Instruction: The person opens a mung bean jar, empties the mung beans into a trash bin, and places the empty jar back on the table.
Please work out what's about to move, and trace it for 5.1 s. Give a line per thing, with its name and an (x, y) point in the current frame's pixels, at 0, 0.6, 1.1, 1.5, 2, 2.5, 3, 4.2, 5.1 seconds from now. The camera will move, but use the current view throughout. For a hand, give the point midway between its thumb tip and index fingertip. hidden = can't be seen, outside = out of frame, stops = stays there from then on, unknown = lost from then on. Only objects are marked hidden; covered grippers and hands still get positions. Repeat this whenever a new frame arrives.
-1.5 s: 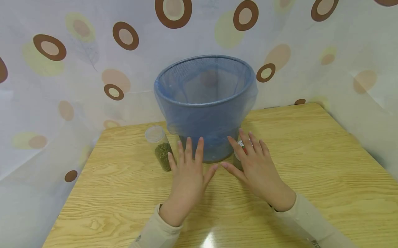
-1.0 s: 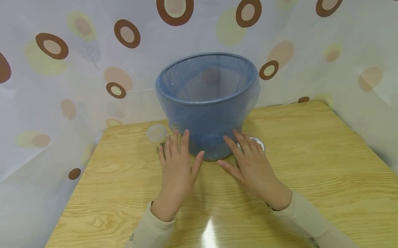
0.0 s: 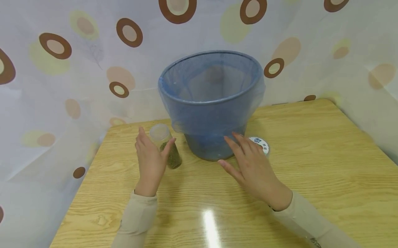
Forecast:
clear plastic jar of mung beans: (167, 147) (166, 146) (167, 147) (167, 147) (166, 145) (169, 142) (183, 150) (209, 162) (209, 162)
translucent round jar lid: (159, 132) (160, 132) (159, 132) (160, 132) (160, 129) (167, 125) (191, 138) (226, 154) (225, 155)
left hand: (165, 133) (171, 139) (172, 140) (173, 141) (174, 139) (181, 137) (195, 143) (221, 156) (222, 157)
right hand: (226, 149) (227, 149) (228, 149) (228, 149) (228, 148) (230, 145) (236, 138) (223, 150) (224, 150)

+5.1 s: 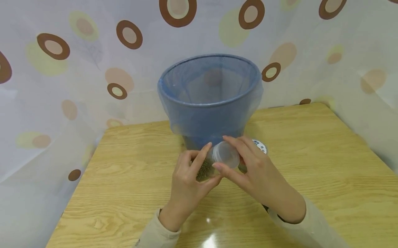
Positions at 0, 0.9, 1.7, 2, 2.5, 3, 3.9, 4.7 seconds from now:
left hand: (221, 159) (223, 160) (223, 160) (223, 161) (223, 161) (226, 168) (223, 162) (223, 162)

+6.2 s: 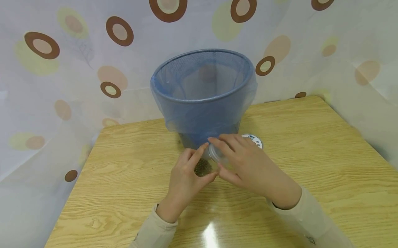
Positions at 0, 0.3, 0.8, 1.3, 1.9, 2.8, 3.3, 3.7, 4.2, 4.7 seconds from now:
clear plastic jar of mung beans: (207, 161) (208, 164) (209, 164) (209, 165) (209, 166) (202, 161) (192, 153) (184, 148) stops
translucent round jar lid: (220, 153) (223, 154) (223, 155) (225, 156) (225, 157) (224, 155) (217, 160) (208, 171) (198, 174) (192, 177)
left hand: (217, 158) (220, 160) (221, 161) (221, 162) (221, 162) (214, 157) (202, 151) (194, 146) stops
right hand: (216, 150) (218, 147) (219, 152) (217, 153) (218, 157) (220, 153) (216, 159) (209, 168) (198, 174) (191, 172)

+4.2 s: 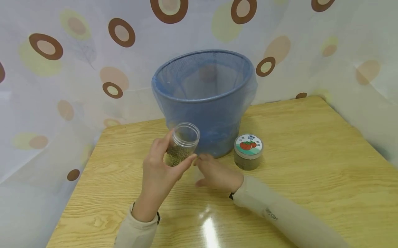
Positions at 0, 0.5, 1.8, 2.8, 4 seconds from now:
clear plastic jar of mung beans: (182, 145) (183, 144) (179, 142) (158, 94) (160, 62)
left hand: (191, 144) (192, 143) (190, 140) (171, 96) (184, 61)
right hand: (199, 173) (191, 172) (199, 181) (214, 198) (216, 199)

